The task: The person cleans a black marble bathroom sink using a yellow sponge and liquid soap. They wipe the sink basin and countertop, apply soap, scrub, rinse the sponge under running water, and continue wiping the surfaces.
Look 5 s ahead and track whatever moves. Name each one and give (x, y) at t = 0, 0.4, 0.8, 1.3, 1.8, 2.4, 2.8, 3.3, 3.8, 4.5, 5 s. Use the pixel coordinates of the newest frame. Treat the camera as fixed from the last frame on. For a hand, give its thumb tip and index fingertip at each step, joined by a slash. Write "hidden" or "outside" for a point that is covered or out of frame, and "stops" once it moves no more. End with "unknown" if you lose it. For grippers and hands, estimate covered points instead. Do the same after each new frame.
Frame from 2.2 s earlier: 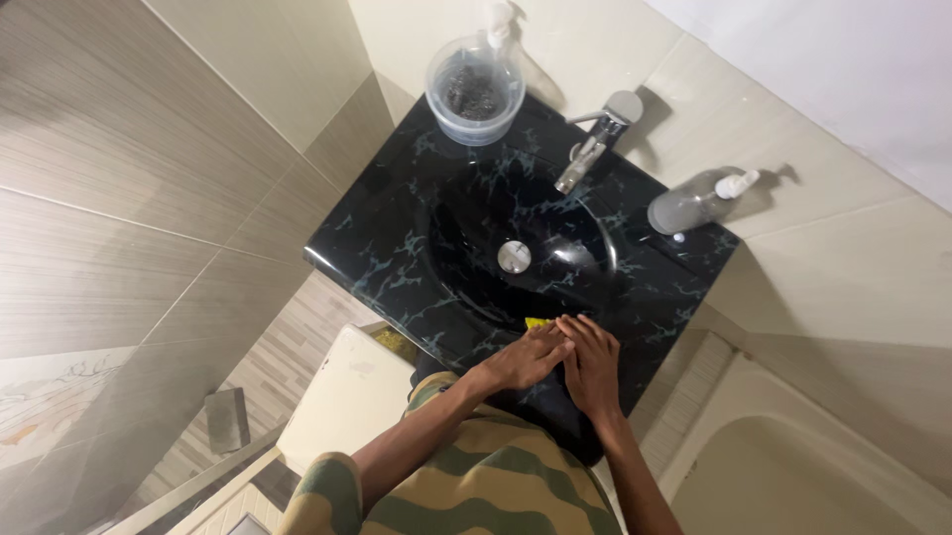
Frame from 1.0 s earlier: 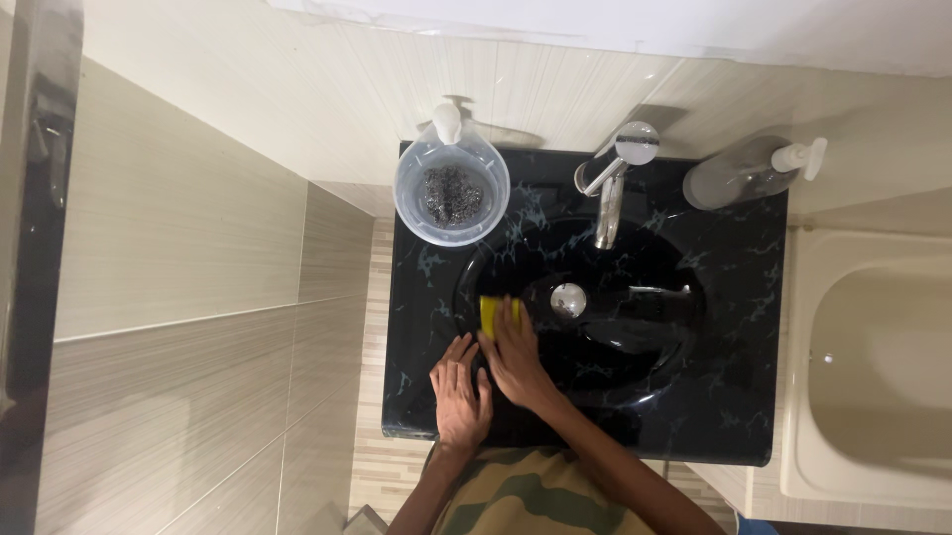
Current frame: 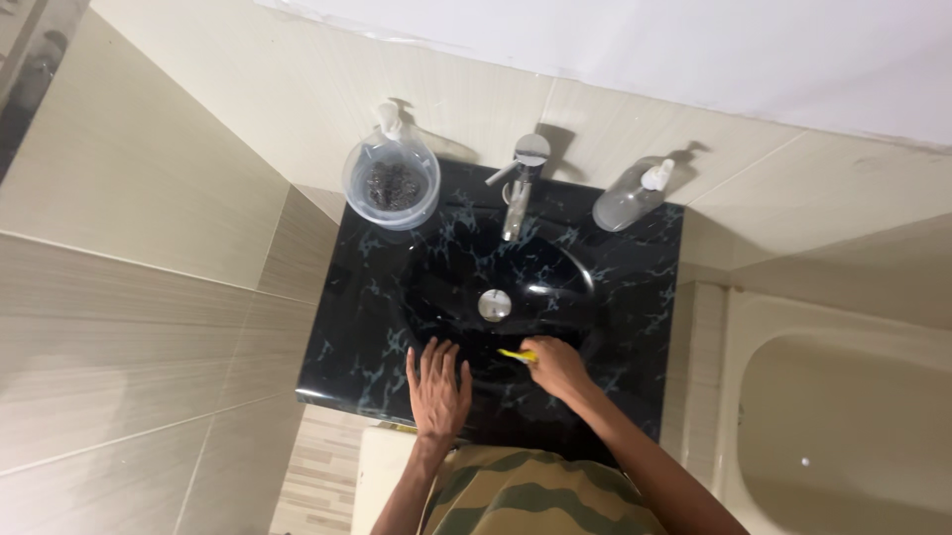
yellow sponge: (519, 355) (530, 364) (513, 377) (511, 374) (535, 369) (515, 372) (540, 339) (529, 343) (527, 344) (537, 342) (551, 337)
left hand: (464, 363)/(453, 345) (478, 363)/(471, 359) (479, 365)/(472, 360) (480, 365)/(473, 358) (480, 369)/(473, 362) (480, 364)/(473, 359) (468, 359)/(466, 357) (467, 355)/(457, 350) (467, 352)/(459, 348) (480, 359)/(474, 355) (504, 368)/(497, 367)
right hand: (531, 362)/(523, 353) (528, 374)/(535, 375) (523, 392)/(522, 374) (523, 389)/(522, 371) (541, 383)/(536, 360) (527, 388)/(524, 366) (537, 356)/(539, 342) (517, 358)/(530, 336) (520, 362)/(527, 344) (537, 358)/(538, 346) (551, 351)/(549, 340)

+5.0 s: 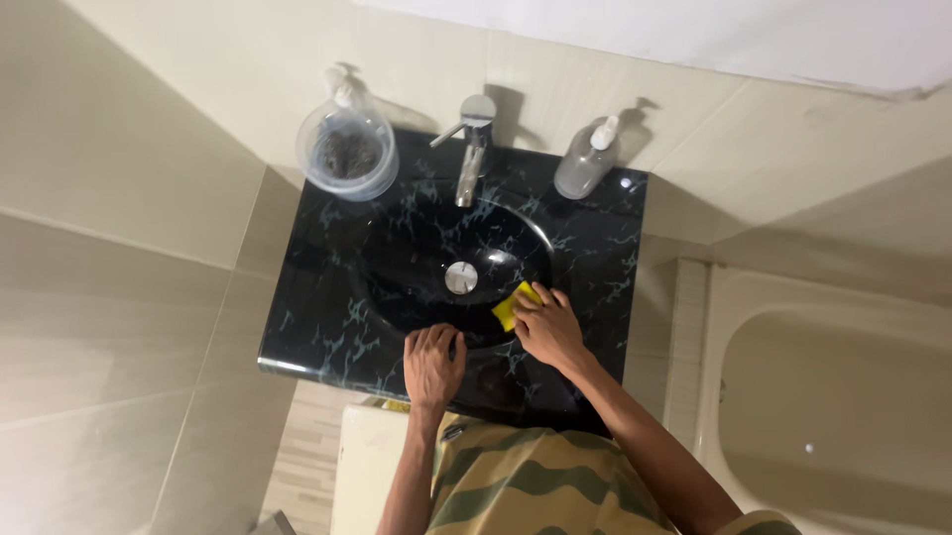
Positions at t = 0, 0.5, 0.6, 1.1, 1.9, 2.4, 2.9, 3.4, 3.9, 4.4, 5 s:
yellow sponge: (515, 306) (514, 310) (509, 304) (512, 303) (478, 335) (482, 339) (478, 340) (482, 338) (478, 342) (509, 321) (526, 315)
left hand: (460, 334)/(455, 333) (461, 336)/(456, 334) (459, 335)/(454, 333) (457, 334)/(451, 331) (458, 333)/(453, 332) (457, 332)/(452, 331) (455, 331)/(451, 331) (457, 328)/(453, 329) (473, 339)/(471, 322) (503, 334)/(501, 325) (523, 342)/(525, 318)
right hand: (513, 320)/(513, 310) (512, 323)/(513, 313) (508, 320)/(512, 311) (513, 315)/(512, 308) (479, 348)/(478, 337) (484, 351)/(483, 335) (478, 356)/(478, 335) (488, 348)/(489, 332) (480, 355)/(475, 336) (537, 312)/(535, 294) (530, 316)/(531, 293)

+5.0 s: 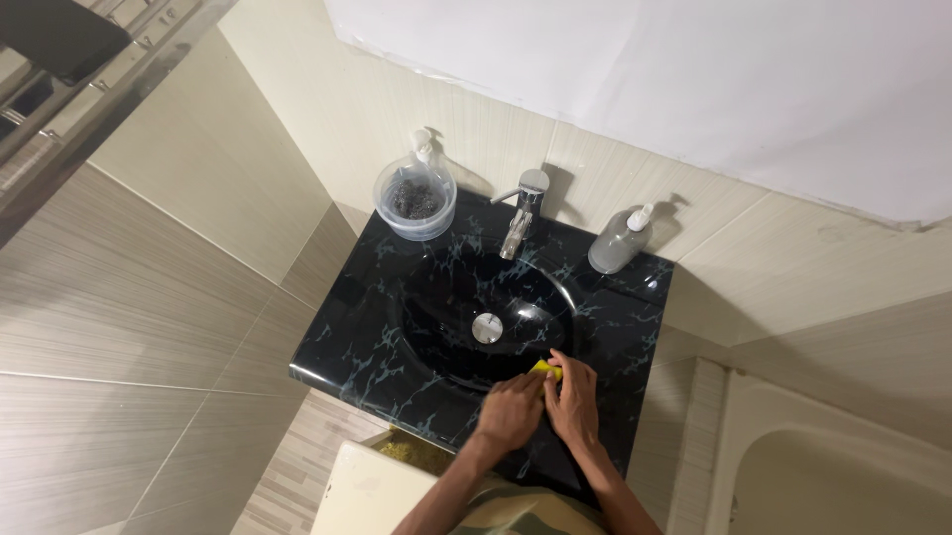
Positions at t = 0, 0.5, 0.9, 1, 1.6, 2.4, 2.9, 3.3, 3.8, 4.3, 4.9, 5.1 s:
yellow sponge: (546, 370) (511, 377) (463, 367) (429, 354) (436, 353) (423, 354) (496, 377) (535, 389) (439, 362) (437, 344) (474, 371) (413, 297)
left hand: (540, 396)/(544, 374) (504, 394)/(497, 386) (468, 380)/(459, 368) (438, 364)/(438, 350) (448, 361)/(432, 345) (431, 359)/(431, 348) (499, 393)/(484, 387) (538, 405)/(528, 385) (454, 373)/(437, 363) (438, 359)/(444, 352) (471, 390)/(461, 378) (415, 316)/(417, 301)
right hand: (549, 372)/(553, 350) (546, 372)/(549, 354) (547, 371)/(550, 354) (546, 372)/(550, 355) (547, 374)/(549, 357) (553, 370)/(558, 353) (558, 372)/(559, 356) (561, 375)/(571, 351) (558, 378)/(567, 353) (550, 368)/(559, 345) (528, 376)/(542, 357) (524, 376)/(540, 360)

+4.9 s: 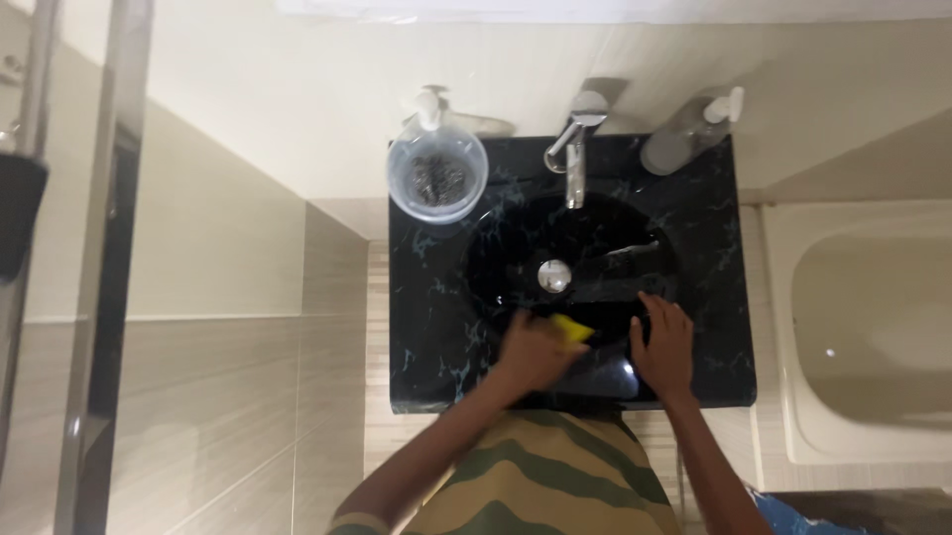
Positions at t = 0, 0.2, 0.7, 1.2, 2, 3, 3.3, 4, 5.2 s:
yellow sponge: (570, 330) (478, 280) (574, 327) (659, 294) (632, 229) (664, 285) (581, 226) (541, 212) (600, 315)
left hand: (579, 352)/(555, 340) (494, 301)/(480, 281) (582, 339)/(563, 332) (689, 312)/(651, 291) (670, 237)/(623, 227) (694, 299)/(654, 285) (626, 224)/(575, 221) (591, 217)/(548, 215) (630, 316)/(591, 315)
right hand: (636, 318)/(644, 293) (630, 319)/(641, 296) (612, 333)/(615, 307) (705, 314)/(706, 290) (715, 322)/(707, 298) (713, 315)/(702, 294) (712, 315)/(702, 295) (717, 311)/(707, 292) (705, 321)/(705, 297)

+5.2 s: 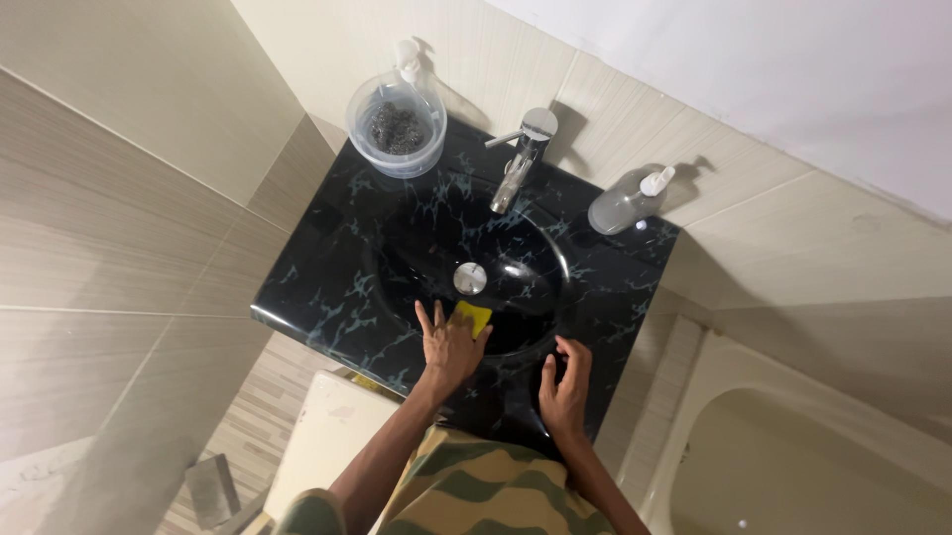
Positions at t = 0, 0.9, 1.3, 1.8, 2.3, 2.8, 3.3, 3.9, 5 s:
yellow sponge: (472, 318) (398, 273) (391, 287) (392, 300) (480, 217) (373, 274) (392, 298) (460, 323) (479, 337)
left hand: (494, 329)/(467, 317) (353, 269)/(357, 258) (363, 274)/(366, 248) (364, 274)/(364, 242) (361, 272)/(357, 236) (364, 281)/(354, 232) (389, 290)/(395, 277) (474, 351)/(473, 314) (504, 355)/(490, 326)
right hand: (547, 357)/(557, 336) (394, 292)/(403, 282) (394, 300)/(400, 295) (397, 307)/(401, 303) (479, 225)/(482, 218) (369, 283)/(378, 283) (382, 313)/(400, 311) (522, 341)/(537, 317) (550, 340)/(552, 318)

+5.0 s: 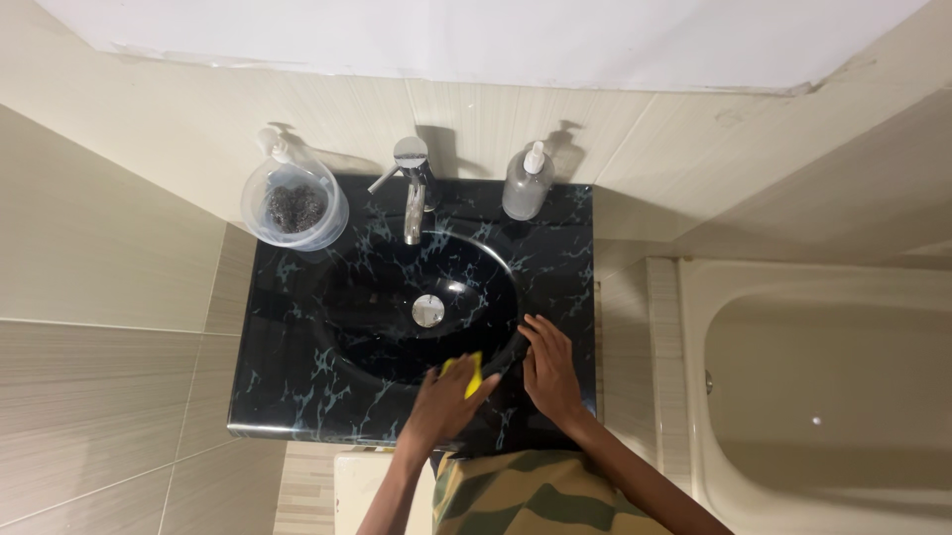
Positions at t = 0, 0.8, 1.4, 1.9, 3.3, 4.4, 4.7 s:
yellow sponge: (464, 373) (473, 367) (483, 279) (417, 246) (492, 337) (390, 356) (335, 321)
left hand: (492, 381)/(472, 356) (486, 366)/(480, 351) (494, 290)/(486, 264) (464, 248)/(446, 232) (516, 350)/(500, 328) (335, 361)/(338, 354) (306, 350)/(300, 322)
right hand: (529, 349)/(522, 327) (525, 345)/(521, 325) (527, 342)/(525, 319) (525, 342)/(524, 319) (526, 348)/(526, 323) (405, 374)/(405, 360) (330, 339)/(342, 328)

